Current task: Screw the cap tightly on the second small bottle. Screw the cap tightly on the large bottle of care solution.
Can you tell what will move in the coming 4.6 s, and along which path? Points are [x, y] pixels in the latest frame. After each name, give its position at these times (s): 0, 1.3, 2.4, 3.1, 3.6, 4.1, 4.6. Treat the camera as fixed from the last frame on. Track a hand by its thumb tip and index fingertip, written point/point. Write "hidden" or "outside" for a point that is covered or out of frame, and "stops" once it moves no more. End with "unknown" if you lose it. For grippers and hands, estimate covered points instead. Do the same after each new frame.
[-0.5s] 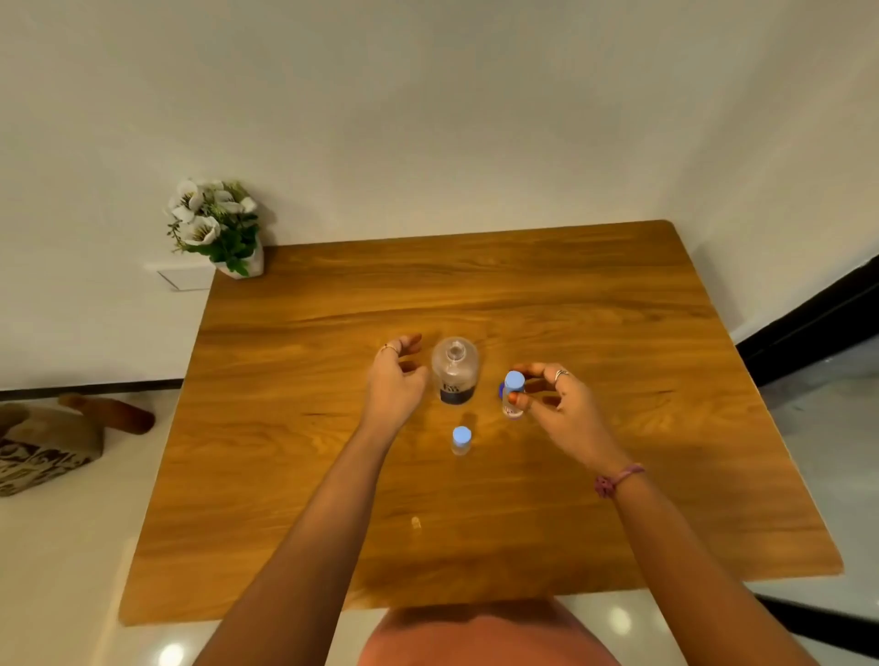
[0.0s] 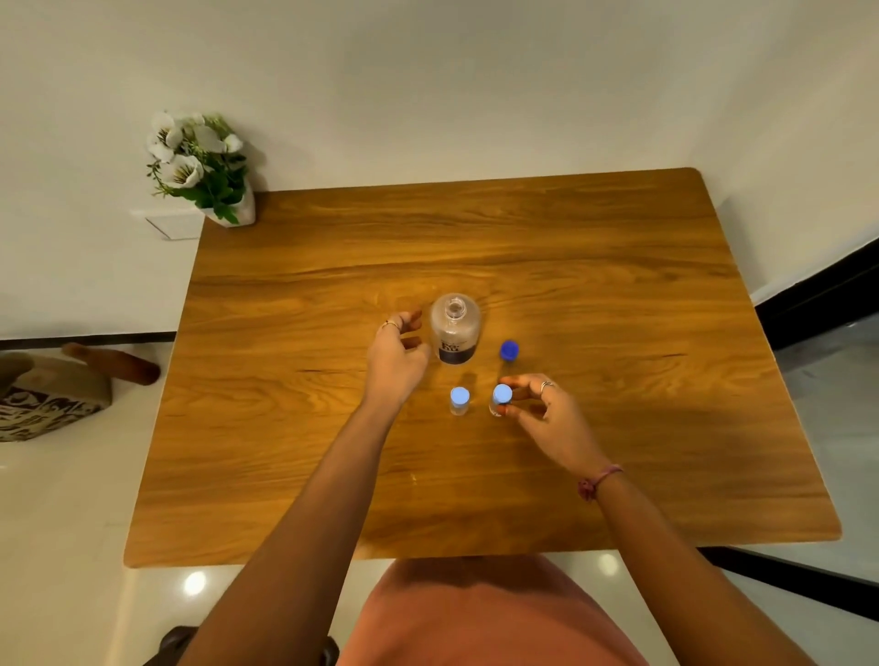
large clear Renu solution bottle: [456, 330] [454, 326] [480, 184] outside outside outside outside
dark blue bottle cap: [510, 350] [509, 347] [549, 157] outside hidden outside outside
left hand: [425, 343]/[417, 310] [477, 353]/[442, 311] [505, 218]/[459, 150] outside outside outside outside
right hand: [502, 407]/[497, 379] [504, 358]/[511, 331] [533, 172]/[558, 124] outside unknown

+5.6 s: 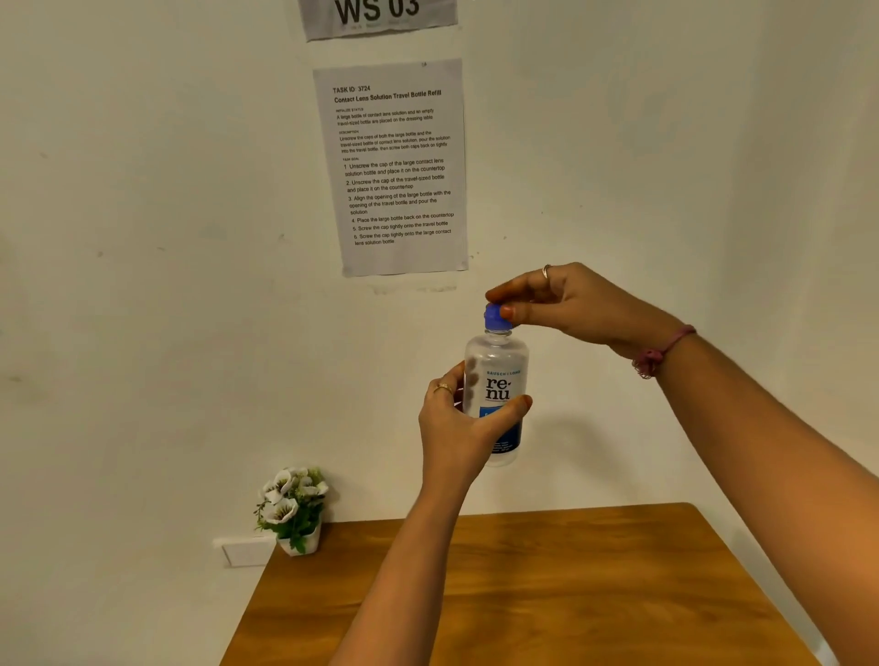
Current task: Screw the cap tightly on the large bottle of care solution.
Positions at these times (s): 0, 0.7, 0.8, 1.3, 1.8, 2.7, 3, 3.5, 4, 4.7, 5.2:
large clear Renu solution bottle: [496, 394] [499, 414] [500, 414] [499, 426] [500, 424] [497, 419] [498, 418] [499, 458] [509, 581] outside outside
dark blue bottle cap: [497, 317] [505, 340] [504, 340] [503, 356] [504, 361] [500, 360] [502, 357] [501, 400] [503, 530] [522, 650] [522, 653]
left hand: [523, 398]/[473, 362] [524, 416]/[475, 382] [523, 418]/[475, 383] [524, 429]/[475, 395] [525, 429]/[477, 395] [521, 422]/[474, 391] [522, 425]/[475, 393] [524, 466]/[478, 431] [534, 593]/[491, 554] outside/[510, 660] outside
right hand: [500, 313]/[488, 295] [493, 328]/[499, 311] [501, 338]/[487, 320] [503, 352]/[489, 344] [498, 357]/[491, 347] [477, 357]/[502, 356] [497, 363]/[479, 344] [477, 400]/[495, 390] [506, 586]/[520, 529] outside/[534, 638] outside/[535, 646]

